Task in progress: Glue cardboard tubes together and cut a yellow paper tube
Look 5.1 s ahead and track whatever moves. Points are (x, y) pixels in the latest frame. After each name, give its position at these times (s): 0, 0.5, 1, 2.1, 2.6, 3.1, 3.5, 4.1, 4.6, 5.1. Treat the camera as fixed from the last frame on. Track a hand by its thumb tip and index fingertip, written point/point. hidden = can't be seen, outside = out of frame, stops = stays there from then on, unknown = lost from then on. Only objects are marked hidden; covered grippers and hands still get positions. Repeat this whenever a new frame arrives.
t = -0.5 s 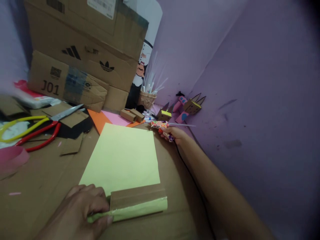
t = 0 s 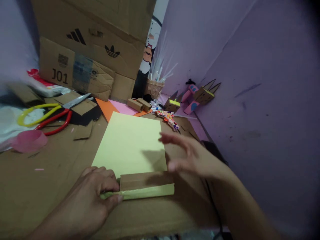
yellow paper sheet: (134, 150) (133, 158) (129, 163) (127, 161) (127, 161) (128, 163) (127, 163) (126, 163) (128, 158) (128, 158)
brown cardboard tube: (146, 181) (148, 181) (146, 182) (145, 182) (146, 182) (146, 186) (144, 187) (145, 178) (144, 167) (138, 167)
left hand: (123, 193)/(118, 203) (144, 137)/(146, 131) (156, 143)/(161, 136) (155, 143)/(160, 136) (155, 143)/(160, 136) (156, 143)/(160, 136) (156, 143)/(160, 136) (156, 143)/(160, 137) (152, 142)/(159, 136) (154, 143)/(159, 136)
right hand: (164, 164)/(160, 135) (158, 157)/(149, 160) (141, 187)/(138, 181) (141, 183)/(138, 175) (143, 180)/(141, 177) (156, 216)/(152, 192) (151, 206)/(151, 192) (156, 191)/(146, 179) (151, 180)/(138, 169) (153, 171)/(147, 171)

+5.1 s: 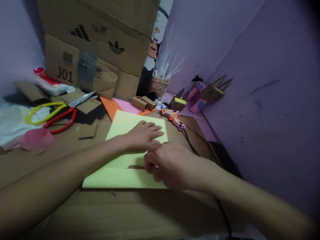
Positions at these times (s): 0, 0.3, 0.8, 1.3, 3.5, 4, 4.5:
yellow paper sheet: (133, 158) (133, 156) (134, 153) (134, 151) (139, 139) (140, 139) (148, 133)
left hand: (159, 143)/(164, 136) (159, 143)/(164, 135) (159, 143)/(164, 135) (158, 144)/(165, 134) (154, 136)/(163, 129) (160, 136)/(164, 130) (142, 154)/(146, 146)
right hand: (158, 173)/(152, 172) (158, 183)/(155, 184) (156, 170)/(151, 175) (156, 170)/(152, 165) unknown

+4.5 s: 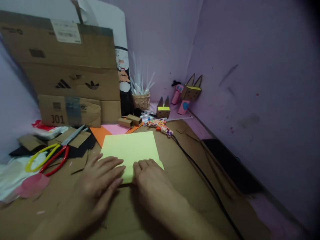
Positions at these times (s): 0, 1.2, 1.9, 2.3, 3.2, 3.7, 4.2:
yellow paper sheet: (130, 152) (124, 153) (124, 154) (121, 154) (123, 156) (122, 153) (123, 152)
left hand: (122, 178)/(127, 167) (128, 179)/(135, 173) (130, 178)/(136, 166) (130, 178)/(136, 167) (133, 179)/(138, 170) (138, 178)/(141, 171) (138, 177)/(141, 173)
right hand: (139, 181)/(134, 173) (136, 177)/(132, 167) (148, 177)/(147, 163) (147, 180)/(147, 166) (145, 178)/(148, 165) (147, 176)/(149, 163) (147, 175)/(149, 164)

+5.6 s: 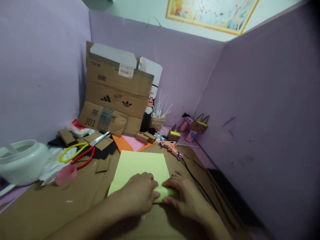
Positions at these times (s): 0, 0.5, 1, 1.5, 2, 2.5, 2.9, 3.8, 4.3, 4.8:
yellow paper sheet: (142, 169) (139, 184) (138, 184) (141, 180) (143, 167) (149, 170) (142, 175) (156, 180) (189, 198) (157, 141)
left hand: (156, 189)/(156, 187) (153, 173)/(160, 164) (153, 173)/(159, 163) (151, 173)/(157, 163) (153, 202)/(153, 192) (152, 178)/(149, 173) (150, 156)/(150, 151) (158, 150)/(161, 158) (168, 161)/(178, 173) unknown
right hand: (162, 200)/(161, 189) (154, 206)/(154, 189) (155, 210)/(154, 190) (155, 209)/(155, 187) (158, 204)/(157, 185) (159, 205)/(159, 187) (175, 168)/(174, 162) (172, 175)/(163, 177) unknown

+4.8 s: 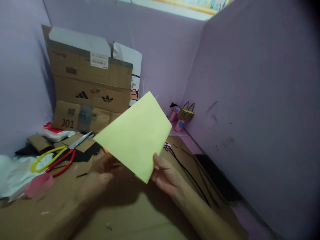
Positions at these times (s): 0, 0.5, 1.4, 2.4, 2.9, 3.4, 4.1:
yellow paper sheet: (138, 135) (137, 137) (137, 144) (127, 150) (144, 145) (138, 151) (139, 146)
brown cardboard tube: hidden hidden hidden (151, 164) (161, 158) (153, 164) hidden
right hand: (152, 154)/(145, 151) (136, 155)/(137, 149) (141, 157)/(138, 149) (150, 143)/(145, 140) (162, 135)/(155, 132) (154, 141)/(147, 140) (149, 150)/(145, 145)

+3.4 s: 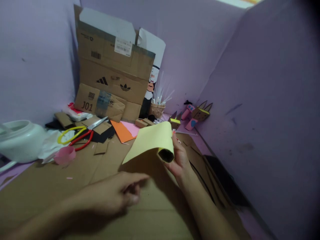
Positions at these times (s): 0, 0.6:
left hand: (136, 196)/(145, 181) (121, 149)/(122, 151)
right hand: (170, 133)/(163, 132) (164, 141)/(160, 136)

